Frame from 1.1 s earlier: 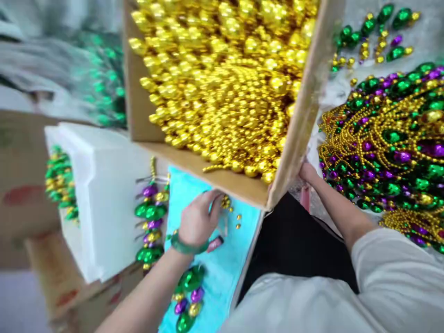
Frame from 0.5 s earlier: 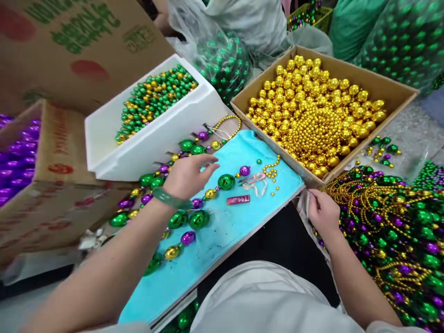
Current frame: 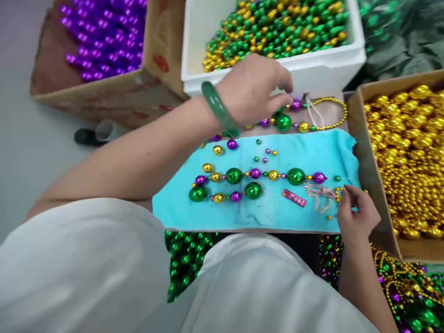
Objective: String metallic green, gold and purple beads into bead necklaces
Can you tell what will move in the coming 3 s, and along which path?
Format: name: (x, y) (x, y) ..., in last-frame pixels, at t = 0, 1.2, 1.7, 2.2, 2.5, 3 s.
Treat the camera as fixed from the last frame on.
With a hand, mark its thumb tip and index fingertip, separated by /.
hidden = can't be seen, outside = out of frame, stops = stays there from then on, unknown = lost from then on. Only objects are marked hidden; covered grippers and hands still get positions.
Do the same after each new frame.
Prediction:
long beading needle with white thread: (326, 188) (278, 199) (296, 170) (294, 178) (289, 193) (276, 184)
small purple bead: (266, 160) (266, 160) (266, 160) (259, 158) (254, 157) (243, 153)
left hand: (291, 103)/(287, 96) (257, 205)/(256, 187) (244, 201)/(243, 186) (262, 162)/(266, 158) (261, 155)/(267, 152) (237, 154)/(245, 150)
right hand: (342, 195)/(342, 188) (275, 204)/(281, 199) (290, 220)/(294, 213) (292, 215)/(295, 209) (291, 209)/(292, 206) (284, 205)/(284, 203)

